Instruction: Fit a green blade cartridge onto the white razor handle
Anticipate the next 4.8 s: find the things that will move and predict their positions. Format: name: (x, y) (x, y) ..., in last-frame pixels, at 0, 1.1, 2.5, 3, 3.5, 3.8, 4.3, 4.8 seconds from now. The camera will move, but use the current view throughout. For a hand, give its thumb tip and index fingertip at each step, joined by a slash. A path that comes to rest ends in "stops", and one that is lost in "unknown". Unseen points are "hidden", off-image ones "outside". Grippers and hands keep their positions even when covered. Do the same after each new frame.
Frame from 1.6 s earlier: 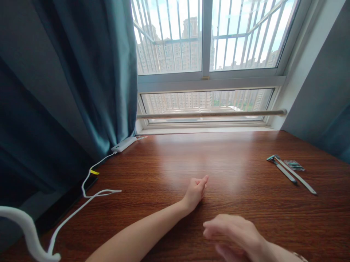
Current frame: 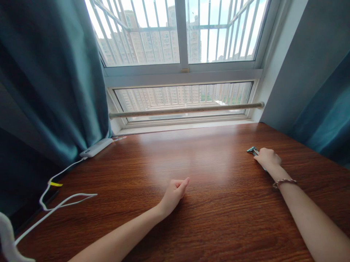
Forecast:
white and black razor handle: (257, 154) (213, 179) (224, 151) (166, 165) (167, 165) (168, 165) (170, 166) (171, 167)
green blade cartridge: (250, 149) (213, 158) (232, 138) (169, 152) (170, 155) (170, 155) (173, 155) (175, 157)
white toothbrush: (268, 166) (268, 166) (232, 154) (175, 169) (174, 170) (175, 166) (180, 166) (184, 165)
pack of spare blade cartridges: (268, 156) (268, 156) (265, 146) (194, 163) (188, 164) stops
left hand: (188, 179)/(179, 193) (226, 182)/(221, 174) (235, 152)/(229, 154) (179, 162)/(174, 169) (181, 164)/(177, 174) (181, 164)/(177, 174) (181, 165)/(182, 168) (182, 167)/(184, 166)
right hand: (255, 157)/(259, 156) (212, 170)/(214, 173) (260, 149)/(276, 143) (194, 165)/(198, 154) (179, 175)/(181, 170) (178, 179)/(177, 178) (182, 175)/(182, 172) (185, 174)/(186, 170)

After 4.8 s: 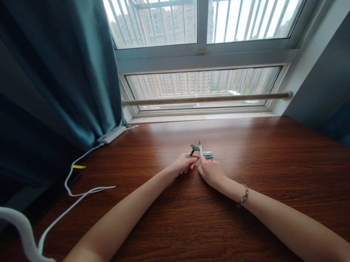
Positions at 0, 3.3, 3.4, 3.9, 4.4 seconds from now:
white and black razor handle: (190, 158) (198, 165) (197, 165) (195, 162) (194, 162)
green blade cartridge: (195, 148) (207, 147) stops
left hand: (199, 159)/(201, 158) (199, 153)/(206, 162) (198, 153)/(205, 162) (196, 151)/(202, 162) (196, 151)/(203, 163)

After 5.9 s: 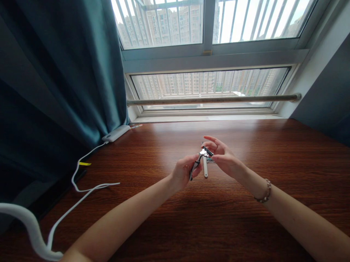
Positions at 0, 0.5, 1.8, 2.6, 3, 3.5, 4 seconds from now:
white and black razor handle: (196, 165) (196, 165) (196, 165) (195, 165) (187, 154) (188, 159) (187, 161)
green blade cartridge: (209, 151) (207, 150) (207, 151) (208, 154) (216, 143) (206, 150) (197, 169)
left hand: (198, 154)/(200, 168) (198, 153)/(201, 167) (197, 154)/(200, 169) (200, 155)/(201, 168) (188, 145)/(192, 157) (189, 146)/(189, 159) (189, 149)/(193, 158)
right hand: (211, 158)/(208, 138) (209, 155)/(209, 139) (208, 158)/(208, 138) (211, 164)/(207, 137) (215, 150)/(215, 131) (209, 153)/(207, 139) (197, 174)/(193, 157)

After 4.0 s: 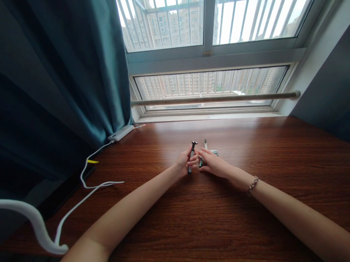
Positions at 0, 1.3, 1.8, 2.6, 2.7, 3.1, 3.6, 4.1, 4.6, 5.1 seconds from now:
white toothbrush: (206, 147) (215, 156) (215, 153) (215, 156) (215, 152) (212, 154) (213, 154) (213, 155) (215, 153) (218, 149)
left hand: (193, 145)/(196, 153) (198, 161)/(199, 164) (198, 161)/(200, 163) (195, 159)/(196, 163) (195, 159)/(197, 162) (200, 160)/(201, 160) (198, 159)/(201, 159) (196, 159)/(201, 158) (195, 157)/(200, 157) (195, 156)/(201, 157)
right hand: (201, 168)/(196, 153) (226, 163)/(229, 168) (226, 162)/(230, 168) (225, 164)/(226, 168) (224, 164)/(226, 168) (224, 166)/(218, 161) (225, 165)/(219, 161) (226, 164)/(221, 161) stops

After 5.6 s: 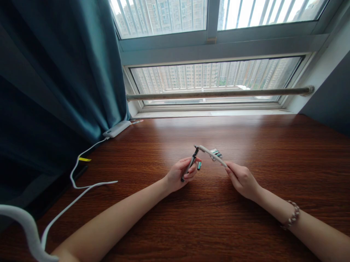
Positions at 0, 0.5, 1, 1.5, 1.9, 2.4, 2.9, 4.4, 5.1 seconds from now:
left hand: (193, 161)/(200, 162) (194, 161)/(202, 162) (194, 161)/(199, 157) (196, 163)/(198, 157) stops
right hand: (228, 170)/(221, 168) (227, 170)/(222, 171) (229, 170)/(223, 169) (227, 172)/(224, 173) (227, 171)/(227, 175) (227, 171)/(224, 172) (228, 168)/(222, 164) stops

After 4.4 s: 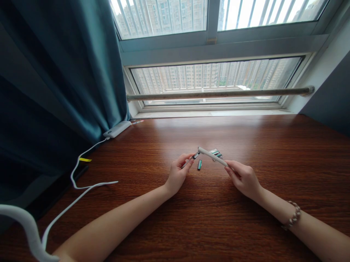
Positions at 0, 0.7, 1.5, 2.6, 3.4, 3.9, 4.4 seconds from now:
white and black razor handle: (190, 160) (189, 160) (190, 162) (185, 158) (187, 152) stops
white toothbrush: (214, 157) (216, 155) (219, 152) (222, 149) (227, 165) (211, 174) (178, 152)
left hand: (194, 161)/(196, 155) (194, 162)/(196, 155) (190, 157)/(194, 153) (188, 154)/(191, 151) (190, 152)/(188, 151) (193, 151)/(187, 149) (185, 146)/(187, 152)
right hand: (227, 168)/(223, 164) (228, 168)/(222, 164) (229, 165)/(224, 162) (232, 161)/(227, 163) (229, 165)/(224, 168) (212, 173)/(210, 175) (195, 169)/(193, 162)

